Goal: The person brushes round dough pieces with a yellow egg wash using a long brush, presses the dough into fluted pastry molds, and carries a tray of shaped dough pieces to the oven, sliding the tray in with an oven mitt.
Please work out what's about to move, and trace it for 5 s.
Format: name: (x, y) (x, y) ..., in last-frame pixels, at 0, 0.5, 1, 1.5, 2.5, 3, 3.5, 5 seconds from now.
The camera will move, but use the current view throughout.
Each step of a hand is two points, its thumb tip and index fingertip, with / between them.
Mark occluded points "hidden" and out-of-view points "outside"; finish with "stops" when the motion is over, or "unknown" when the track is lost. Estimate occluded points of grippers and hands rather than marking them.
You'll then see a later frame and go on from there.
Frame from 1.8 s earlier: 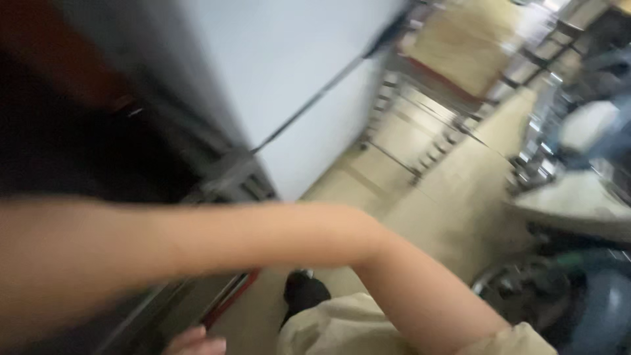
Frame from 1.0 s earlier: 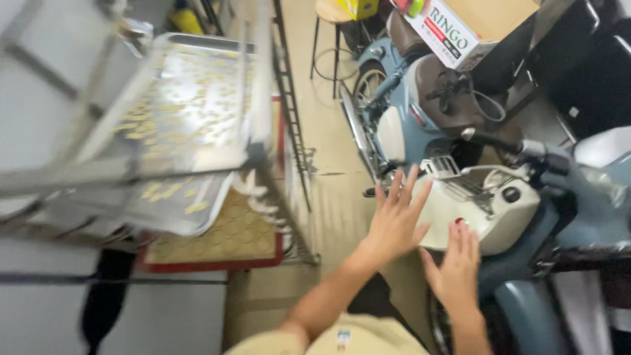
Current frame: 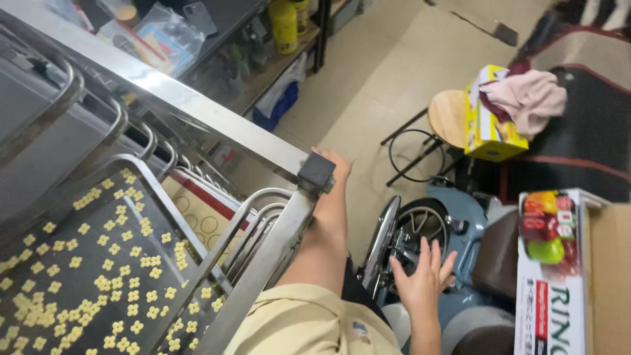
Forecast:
left hand: (351, 171)/(332, 149) (301, 145)/(291, 156) (267, 42)/(258, 39) (227, 17)/(209, 8) outside outside outside outside
right hand: (391, 265)/(423, 244) (411, 150)/(425, 127) (381, 102)/(378, 88) (320, 23)/(309, 17) outside outside outside outside

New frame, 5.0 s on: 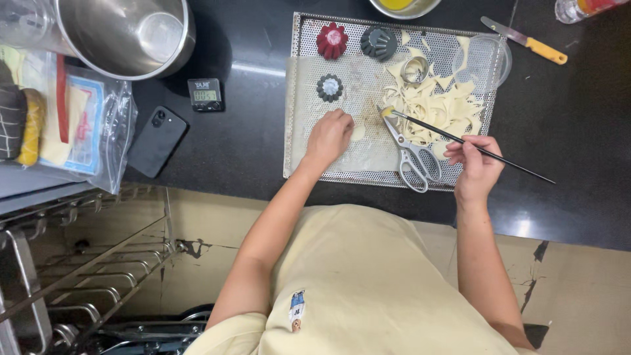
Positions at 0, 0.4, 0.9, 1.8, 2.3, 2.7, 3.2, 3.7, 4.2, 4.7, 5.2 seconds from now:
long black pastry brush: (465, 144) (444, 152) (504, 139) (548, 188) (548, 192) (524, 182) (427, 133) (416, 159) (407, 150) (444, 147) (454, 145)
round dough piece: (356, 131) (353, 126) (361, 107) (462, 129) (456, 131) (431, 114) (344, 126) (344, 127) (342, 127) (348, 128) (349, 107)
left hand: (352, 131)/(351, 124) (344, 123)/(340, 121) (364, 118)/(364, 108) (442, 162)/(447, 140) (445, 163)/(446, 140) (415, 139)/(407, 120) (335, 121)/(332, 117) (332, 121)/(328, 120) (331, 122)/(328, 122) (338, 124)/(335, 123) (340, 122)/(340, 120)
right hand: (467, 133)/(466, 129) (441, 141)/(439, 137) (531, 131)/(502, 131) (451, 152)/(466, 142) (448, 154)/(465, 144) (455, 133)/(439, 126) (426, 125)/(419, 128) (404, 152)/(401, 151) (399, 146)/(396, 143) (436, 137)/(432, 137) (449, 134)/(442, 133)

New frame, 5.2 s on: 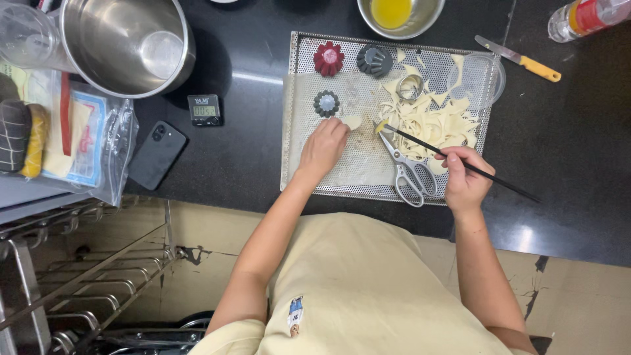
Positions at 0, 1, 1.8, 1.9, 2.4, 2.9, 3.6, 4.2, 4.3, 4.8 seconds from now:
long black pastry brush: (456, 161) (410, 153) (409, 73) (416, 86) (404, 88) (383, 103) (371, 113) (395, 118) (402, 118) (420, 121)
round dough piece: (351, 122) (343, 133) (345, 133) (345, 133) (347, 135) (343, 136) (348, 122) (357, 121) (362, 120) (369, 122)
dark gray fluted mold: (375, 61) (375, 61) (375, 61) (374, 60) (377, 85) (346, 122) (348, 118) (357, 116) (362, 114) (369, 112)
left hand: (343, 137)/(343, 135) (333, 131)/(332, 130) (333, 118)/(324, 88) (330, 119)/(322, 90) (343, 137)/(340, 128) (346, 132)/(345, 129) (350, 121)/(342, 115) (358, 118)/(361, 109) (359, 119)/(363, 105) (369, 122)/(369, 101)
right hand: (450, 152)/(443, 150) (398, 151)/(395, 148) (396, 77)/(403, 71) (374, 78)/(391, 53) (366, 99)/(377, 66) (355, 113)/(362, 97) (338, 117)/(352, 113) (358, 116)/(362, 101) (369, 115)/(367, 102) (386, 118)/(388, 110)

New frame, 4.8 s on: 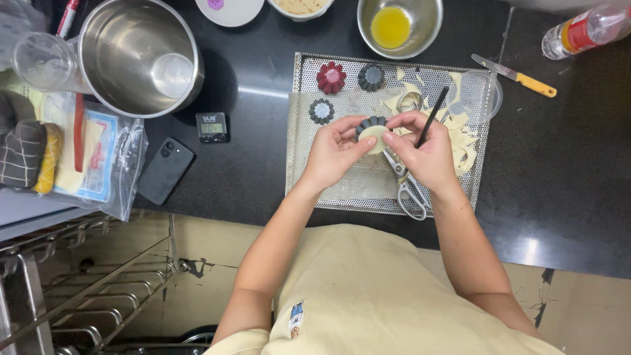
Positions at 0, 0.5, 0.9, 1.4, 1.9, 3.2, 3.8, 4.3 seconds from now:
long black pastry brush: (422, 138) (425, 133) (427, 133) (425, 132) (421, 128) (429, 138) (437, 135) (435, 135)
round dough piece: (373, 139) (373, 140) (374, 128) (365, 126) (363, 131) (364, 133) (370, 138) (373, 143)
dark gray fluted mold: (372, 129) (371, 130) (372, 118) (362, 116) (361, 119) (361, 119) (366, 122) (367, 128)
left hand: (372, 140)/(372, 119) (372, 140)/(372, 121) (364, 125)/(368, 116) (358, 126)/(357, 118) (364, 132)/(357, 126) (357, 132)/(356, 124) (343, 131)/(355, 134) (346, 138)/(360, 139)
right hand: (389, 136)/(390, 127) (389, 131)/(389, 126) (386, 132)/(387, 111) (385, 127)/(386, 110) (379, 128)/(383, 127) (378, 136)/(385, 127) (387, 133)/(388, 113) (380, 134)/(388, 117)

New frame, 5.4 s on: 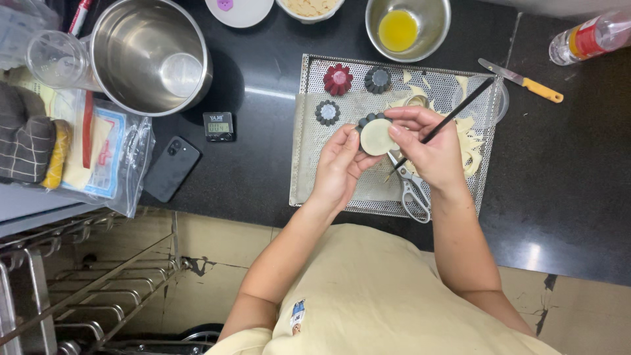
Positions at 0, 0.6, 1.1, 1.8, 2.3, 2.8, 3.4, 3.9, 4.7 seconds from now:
long black pastry brush: (438, 128) (402, 94) (399, 96) (430, 154) (423, 177) (449, 214) (463, 206) (419, 203) (402, 93)
round dough piece: (379, 137) (312, 136) (337, 136) hidden hidden hidden hidden hidden hidden
dark gray fluted mold: (373, 124) (304, 139) (328, 138) (372, 146) (381, 162) hidden hidden hidden hidden
dark gray fluted mold: (378, 80) (375, 79) (376, 87) (384, 146) (389, 159) (398, 197) (393, 195) (371, 188) (320, 133)
left hand: (352, 132)/(365, 134) (291, 139)/(301, 135) (316, 137)/(323, 128) (367, 164)/(366, 134) (393, 184)/(383, 164) (384, 212)/(387, 193) (389, 212)/(386, 192) (373, 204)/(366, 192) (329, 151)/(323, 143)
right hand: (391, 131)/(389, 115) (364, 96)/(387, 67) (367, 115)/(383, 79) (373, 176)/(383, 123) (382, 173)/(404, 139) (404, 203)/(408, 191) (396, 206)/(400, 187) (379, 202)/(380, 187) (359, 93)/(386, 68)

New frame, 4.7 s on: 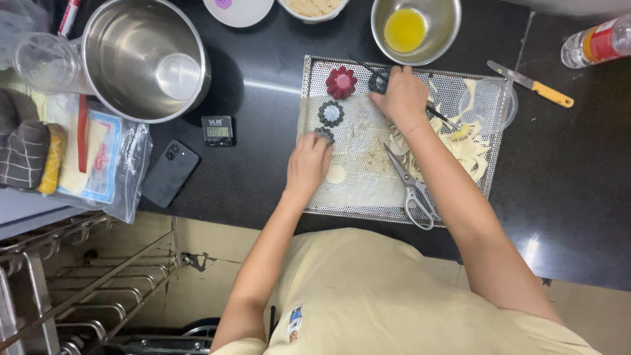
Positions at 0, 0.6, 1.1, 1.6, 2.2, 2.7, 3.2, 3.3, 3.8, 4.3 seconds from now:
long black pastry brush: (409, 96) (405, 143) (479, 54) (492, 89) (414, 189) (408, 197) (402, 194) (429, 186) (462, 61) (499, 89)
round dough piece: (335, 174) (339, 173) (358, 164) (351, 167) (347, 169) stops
dark gray fluted mold: (380, 82) (358, 146) (360, 131) stops
left hand: (332, 154)/(326, 146) (339, 170)/(338, 166) (358, 158)/(356, 155) (343, 162)/(338, 162) (339, 162)/(332, 163) (337, 162)/(331, 163) (336, 161)/(330, 161) (337, 161)/(332, 159) (340, 165)/(338, 159) (341, 165)/(340, 161)
right hand: (364, 95)/(393, 69) (377, 148)/(380, 129) (474, 25)/(467, 36) (483, 77)/(481, 75) (405, 190)/(404, 186) (395, 194)/(395, 191) (400, 192)/(399, 189) (420, 181)/(416, 178) (446, 38)/(446, 37) (507, 81)/(503, 78)

